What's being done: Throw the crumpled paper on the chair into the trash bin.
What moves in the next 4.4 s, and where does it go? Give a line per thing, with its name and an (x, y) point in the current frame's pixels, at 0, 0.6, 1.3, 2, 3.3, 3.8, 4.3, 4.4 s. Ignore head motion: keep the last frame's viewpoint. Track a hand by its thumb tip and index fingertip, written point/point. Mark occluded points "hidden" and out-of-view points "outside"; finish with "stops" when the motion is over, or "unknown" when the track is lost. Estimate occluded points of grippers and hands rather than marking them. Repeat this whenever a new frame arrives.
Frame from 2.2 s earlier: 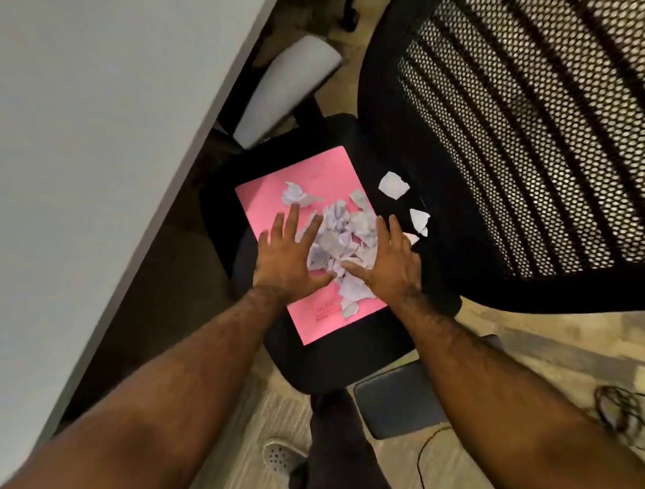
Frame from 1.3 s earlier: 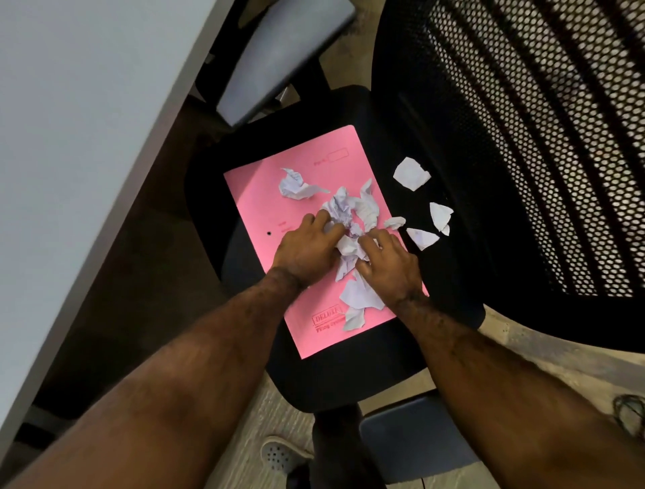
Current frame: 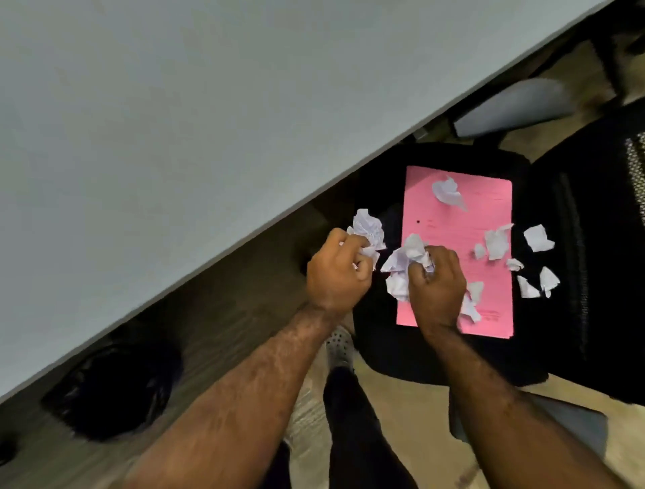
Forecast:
crumpled white paper wad: (366, 234) (120, 392) (100, 395) (135, 385) stops
crumpled white paper wad: (405, 266) (180, 361) (111, 383) (145, 380) stops
left hand: (356, 254)/(364, 245) (82, 441)/(97, 416) (79, 417)/(80, 411) (91, 423)/(83, 415) (188, 422)/(186, 361) (410, 351)/(394, 297) (451, 297)/(445, 260) (444, 293)/(445, 256)
right hand: (419, 265)/(421, 253) (155, 372)/(164, 364) (93, 397)/(91, 392) (121, 404)/(90, 397) (226, 382)/(235, 332) (431, 327)/(460, 291) (459, 320)/(509, 290) (452, 321)/(501, 282)

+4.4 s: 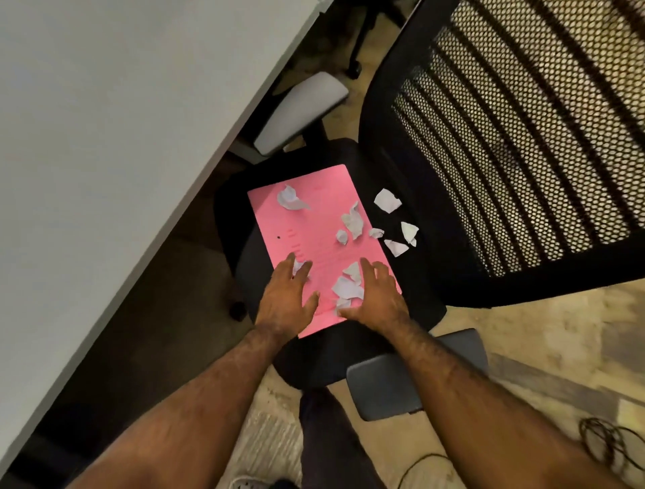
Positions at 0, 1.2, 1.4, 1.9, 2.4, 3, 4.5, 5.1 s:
bunch of crumpled white paper scraps: (349, 286) (354, 223) (350, 226) (354, 239) (331, 273) (146, 439) outside outside
left hand: (318, 293)/(306, 260) (313, 214)/(307, 210) (324, 224)/(321, 205) (351, 248)/(341, 239) (301, 266)/(298, 273) (100, 483)/outside outside outside
right hand: (338, 312)/(364, 257) (358, 241)/(365, 216) (343, 232)/(356, 202) (351, 236)/(358, 240) (322, 266)/(328, 263) (113, 455)/(134, 450) outside outside

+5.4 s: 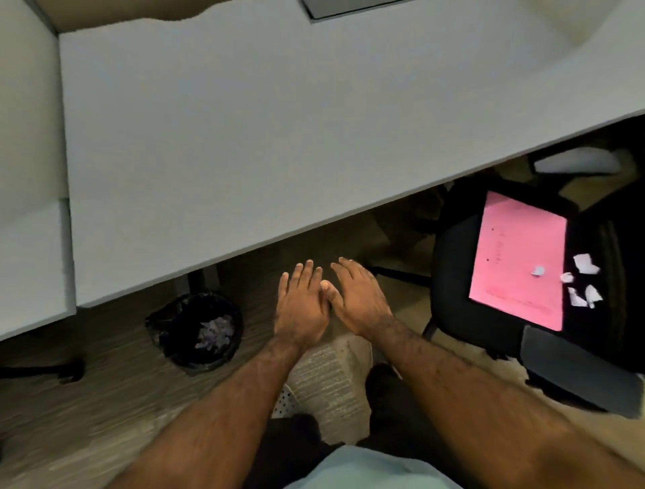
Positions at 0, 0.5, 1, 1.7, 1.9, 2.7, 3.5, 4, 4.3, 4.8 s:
small torn white paper scraps: (584, 286) (584, 286) (584, 286) (588, 298) (577, 299) (570, 279) (474, 248) (321, 299) (263, 348) (206, 312)
left hand: (327, 287)/(319, 266) (484, 266)/(472, 245) (549, 283)/(552, 260) (565, 290)/(559, 281) (560, 284)/(545, 279) (576, 261)/(572, 261) (487, 231)/(488, 240) (307, 278)/(318, 299) (222, 338)/(234, 357) (187, 327)/(180, 328)
right hand: (324, 280)/(332, 263) (508, 258)/(507, 253) (577, 288)/(602, 292) (576, 291)/(586, 292) (575, 288)/(576, 297) (582, 291)/(581, 298) (497, 235)/(486, 240) (330, 279)/(335, 301) (259, 318)/(277, 340) (185, 318)/(194, 323)

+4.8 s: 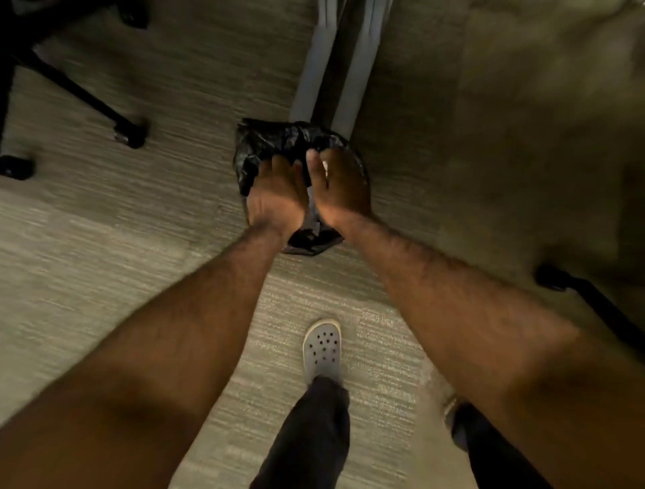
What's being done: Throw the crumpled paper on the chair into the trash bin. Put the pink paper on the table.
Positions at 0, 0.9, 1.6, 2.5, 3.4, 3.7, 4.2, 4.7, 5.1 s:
small torn white paper scraps: (324, 169) (309, 196) stops
left hand: (298, 170)/(285, 165) (363, 219)/(327, 171) unknown
right hand: (311, 151)/(315, 172) (360, 221)/(373, 190) unknown

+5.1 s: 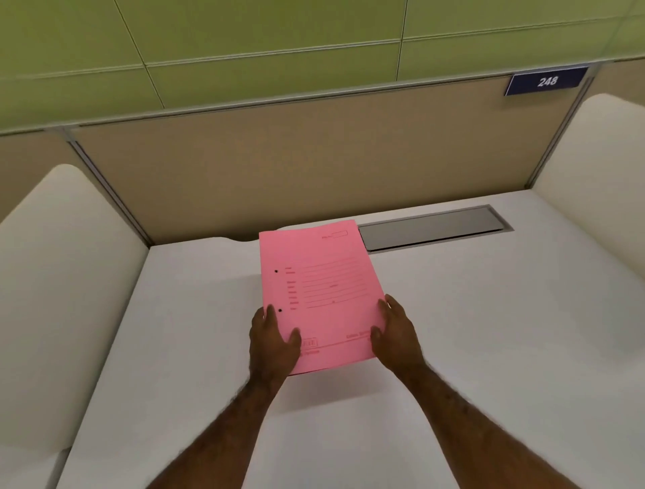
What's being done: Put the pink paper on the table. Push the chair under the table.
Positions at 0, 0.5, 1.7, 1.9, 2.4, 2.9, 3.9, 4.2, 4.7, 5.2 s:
pink paper folder: (319, 294) (320, 270) (323, 276) stops
left hand: (296, 328)/(270, 306) (300, 294)/(282, 279) (297, 359)/(271, 329) (285, 426)/(257, 382) outside outside unknown
right hand: (375, 326)/(385, 297) (362, 281)/(362, 268) (341, 365)/(363, 330) (331, 439)/(361, 381) outside outside unknown

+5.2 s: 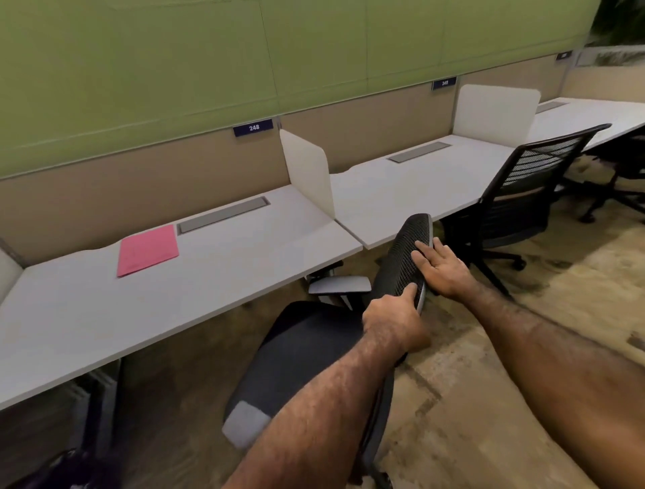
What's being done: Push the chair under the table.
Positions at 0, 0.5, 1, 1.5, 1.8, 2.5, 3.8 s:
black mesh office chair: (348, 358) (304, 403) (239, 483) outside outside outside (94, 347)
left hand: (417, 334)/(414, 281) (303, 411)/(297, 358) outside/(186, 435) outside outside outside (3, 324)/outside
right hand: (413, 256)/(418, 244) (415, 283)/(425, 282) (363, 356)/(381, 360) (285, 459)/(321, 404) (248, 460)/(292, 379) (182, 350)/(207, 298) (127, 279)/(154, 251)

